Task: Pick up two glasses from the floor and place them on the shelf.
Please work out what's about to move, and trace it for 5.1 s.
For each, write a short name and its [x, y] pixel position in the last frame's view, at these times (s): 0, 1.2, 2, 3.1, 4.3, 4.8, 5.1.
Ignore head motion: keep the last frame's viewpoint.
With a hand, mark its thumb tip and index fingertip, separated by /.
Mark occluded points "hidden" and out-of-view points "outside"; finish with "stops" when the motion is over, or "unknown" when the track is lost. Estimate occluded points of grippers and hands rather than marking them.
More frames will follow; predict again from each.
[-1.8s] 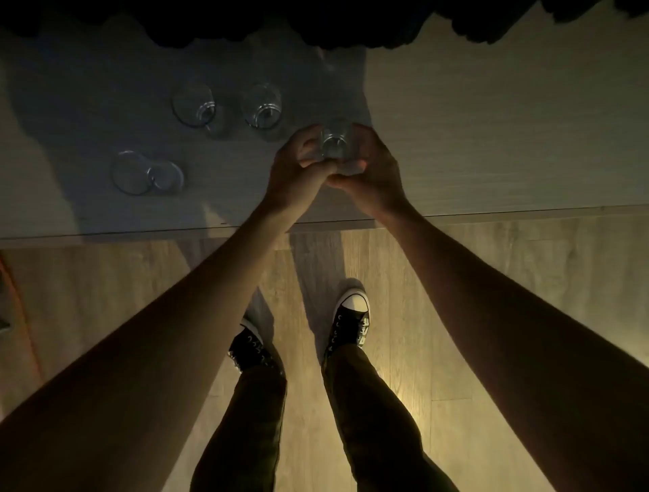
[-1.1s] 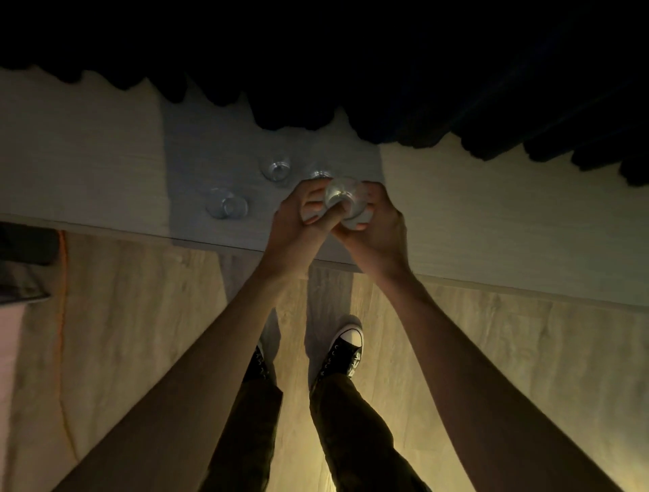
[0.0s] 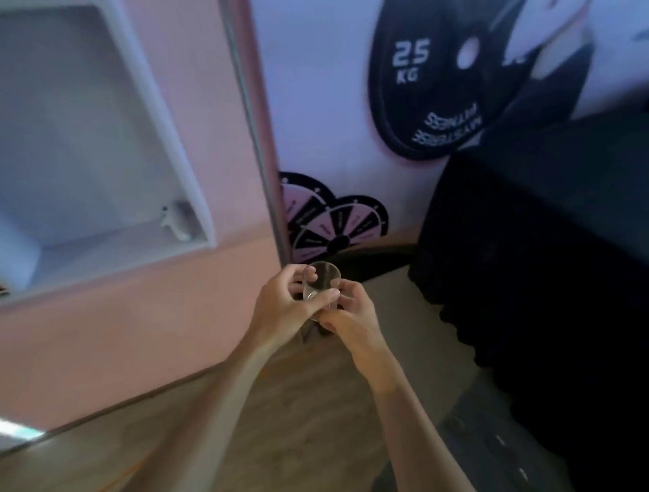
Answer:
clear drinking glass: [321, 287] outside outside outside hidden hidden hidden
left hand: [338, 294]/[321, 277] outside outside unknown
right hand: [315, 316]/[330, 290] outside outside outside outside unknown

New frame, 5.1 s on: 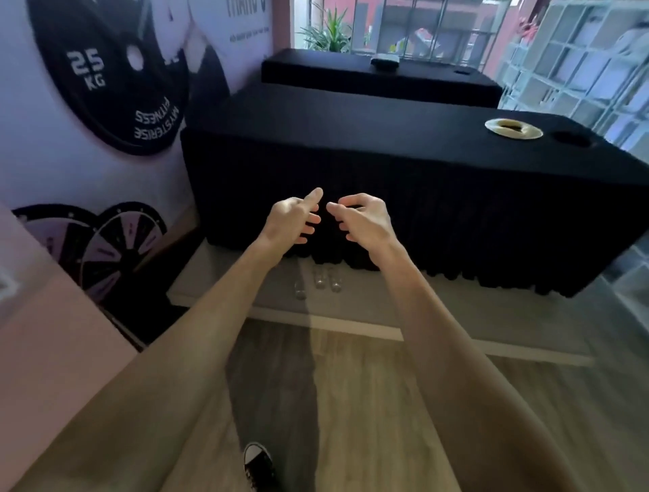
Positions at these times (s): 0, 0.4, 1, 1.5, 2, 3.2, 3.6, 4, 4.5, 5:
clear drinking glass: [336, 279] [336, 279] [336, 279] [336, 279] [337, 280] [288, 227] [193, 237] outside hidden hidden
left hand: [319, 189]/[320, 209] [322, 206]/[321, 220] [334, 242]/[332, 245] [341, 275]/[334, 278] [344, 284]/[337, 281] [300, 224]/[288, 221] [209, 224]/[190, 226] [21, 338]/outside unknown
right hand: [328, 202]/[337, 201] [320, 214]/[329, 216] [336, 244]/[342, 242] [340, 278]/[349, 274] [334, 285]/[342, 280] [297, 230]/[291, 228] [206, 237]/[196, 239] [27, 349]/[5, 364] outside unknown

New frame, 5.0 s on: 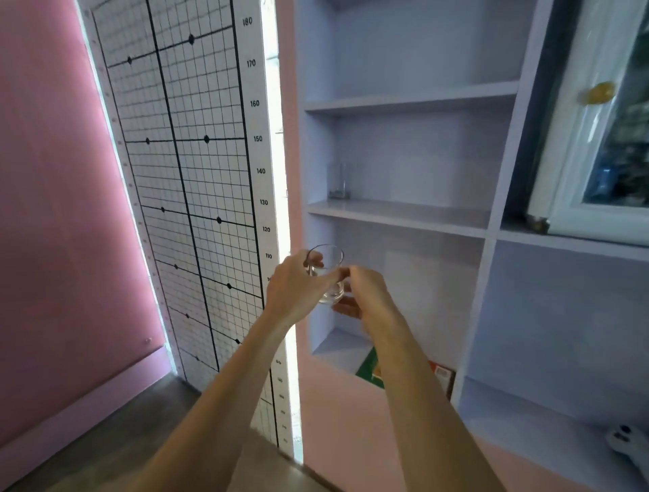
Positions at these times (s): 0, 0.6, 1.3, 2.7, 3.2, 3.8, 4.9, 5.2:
clear drinking glass: [327, 273] [339, 187] [371, 177] [363, 181] stops
left hand: [348, 267]/[324, 260] [347, 179]/[336, 184] [337, 139]/[347, 172] [441, 226]/[447, 235] outside unknown
right hand: [345, 279]/[331, 274] [351, 190]/[341, 190] [351, 177]/[374, 176] [445, 228]/[441, 234] outside unknown

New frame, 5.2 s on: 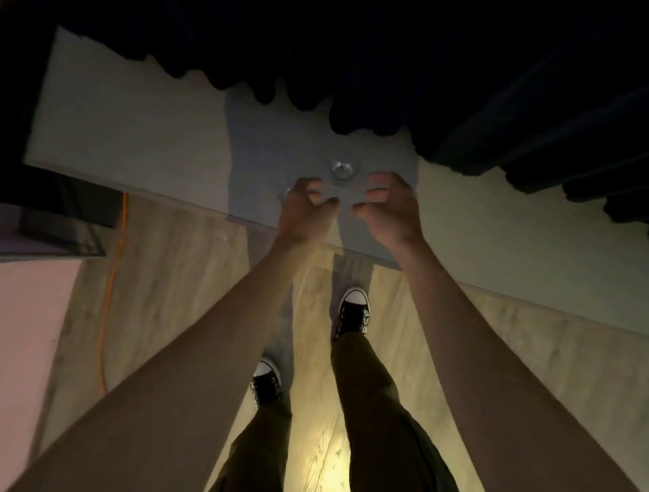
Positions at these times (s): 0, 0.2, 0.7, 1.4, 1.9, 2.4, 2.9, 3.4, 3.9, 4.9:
clear drinking glass: [343, 167] [343, 167] [343, 164] [306, 126] outside hidden hidden hidden hidden hidden
left hand: [334, 203]/[324, 188] [338, 194]/[322, 175] [357, 180]/[333, 153] [333, 140]/[303, 112] outside unknown
right hand: [350, 210]/[365, 184] [351, 208]/[365, 182] [347, 186]/[352, 164] [301, 153]/[307, 123] outside unknown

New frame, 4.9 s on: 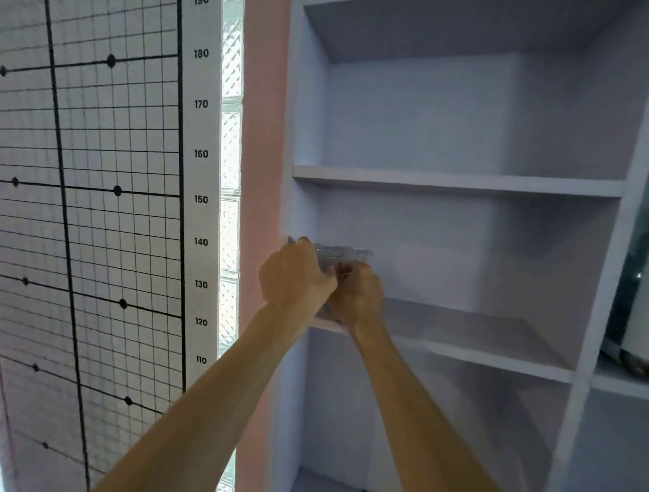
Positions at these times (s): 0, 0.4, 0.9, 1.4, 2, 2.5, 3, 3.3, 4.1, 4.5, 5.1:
left hand: [330, 260]/[309, 252] [315, 259]/[298, 250] [345, 271]/[334, 265] [357, 266]/[341, 261] outside/[587, 350] unknown
right hand: [332, 269]/[332, 279] [313, 265]/[326, 273] [347, 281]/[375, 263] [354, 277]/[384, 263] [623, 420]/outside unknown

